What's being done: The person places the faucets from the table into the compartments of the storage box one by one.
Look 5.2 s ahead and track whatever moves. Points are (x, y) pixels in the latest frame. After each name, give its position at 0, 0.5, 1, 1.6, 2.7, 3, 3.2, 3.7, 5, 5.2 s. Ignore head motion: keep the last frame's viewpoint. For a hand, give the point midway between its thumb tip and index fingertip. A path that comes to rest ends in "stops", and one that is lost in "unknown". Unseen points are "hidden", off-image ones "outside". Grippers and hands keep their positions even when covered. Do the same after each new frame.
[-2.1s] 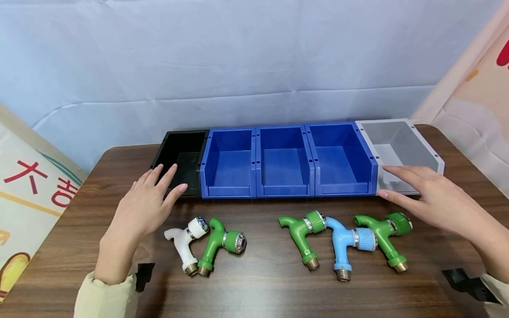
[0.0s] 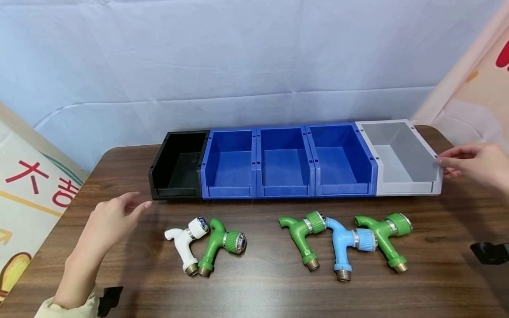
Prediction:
white faucet: (185, 239) (185, 239) (185, 239) (184, 233) (184, 226) (183, 226) (183, 226) (184, 226) (177, 217) (173, 211)
left hand: (152, 198) (167, 214) (176, 228) (184, 220) (179, 233) (179, 240) (180, 244) (178, 244) (169, 237) (166, 232)

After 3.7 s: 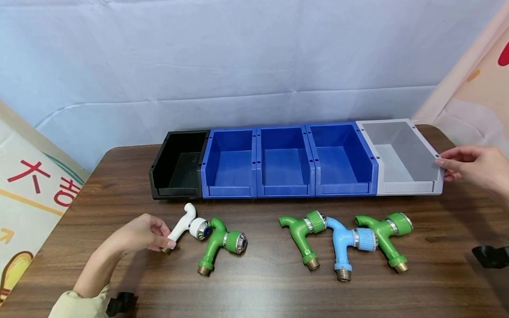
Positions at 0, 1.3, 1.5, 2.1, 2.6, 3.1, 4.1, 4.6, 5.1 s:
white faucet: (185, 225) (177, 216) (174, 210) (172, 192) (170, 180) (172, 169) (175, 163) (179, 161) (181, 162)
left hand: (178, 244) (170, 236) (166, 231) (168, 214) (170, 200) (173, 189) (178, 180) (181, 178) (182, 177)

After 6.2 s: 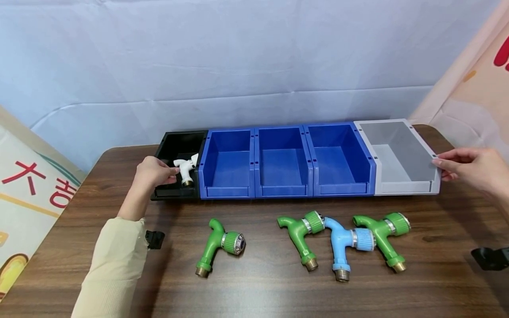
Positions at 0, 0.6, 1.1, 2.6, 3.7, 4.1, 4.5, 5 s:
left hand: (182, 174) (181, 173) (183, 173) (195, 194) (204, 218) (212, 234) (213, 248) (213, 263)

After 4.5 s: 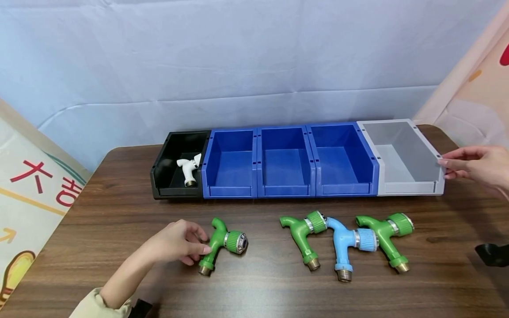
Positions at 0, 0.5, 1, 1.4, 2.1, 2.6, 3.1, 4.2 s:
green faucet with chrome cap: (219, 239) (219, 239) (219, 239) (218, 239) (217, 238) (216, 226) (212, 217) (215, 199)
left hand: (216, 247) (216, 262) (216, 263) (214, 262) (211, 262) (210, 249) (208, 240) (213, 223)

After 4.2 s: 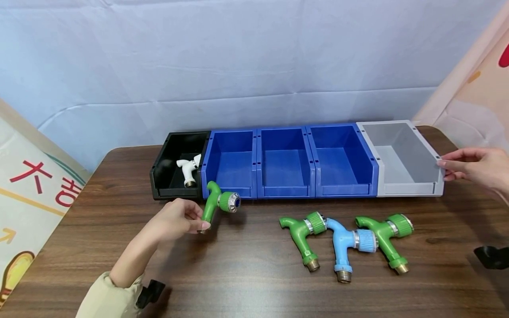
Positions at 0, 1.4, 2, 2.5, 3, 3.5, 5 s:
green faucet with chrome cap: (215, 200) (218, 174) (221, 165) (222, 159) (228, 165) (231, 162) (234, 166)
left hand: (212, 224) (220, 197) (222, 187) (225, 180) (231, 174) (234, 172) (237, 170)

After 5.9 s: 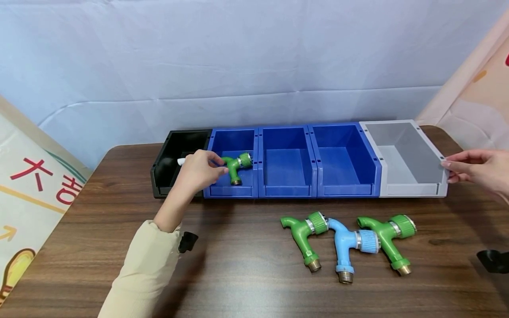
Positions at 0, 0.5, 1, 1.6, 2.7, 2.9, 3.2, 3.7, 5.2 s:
left hand: (232, 167) (210, 167) (188, 170) (164, 172) stops

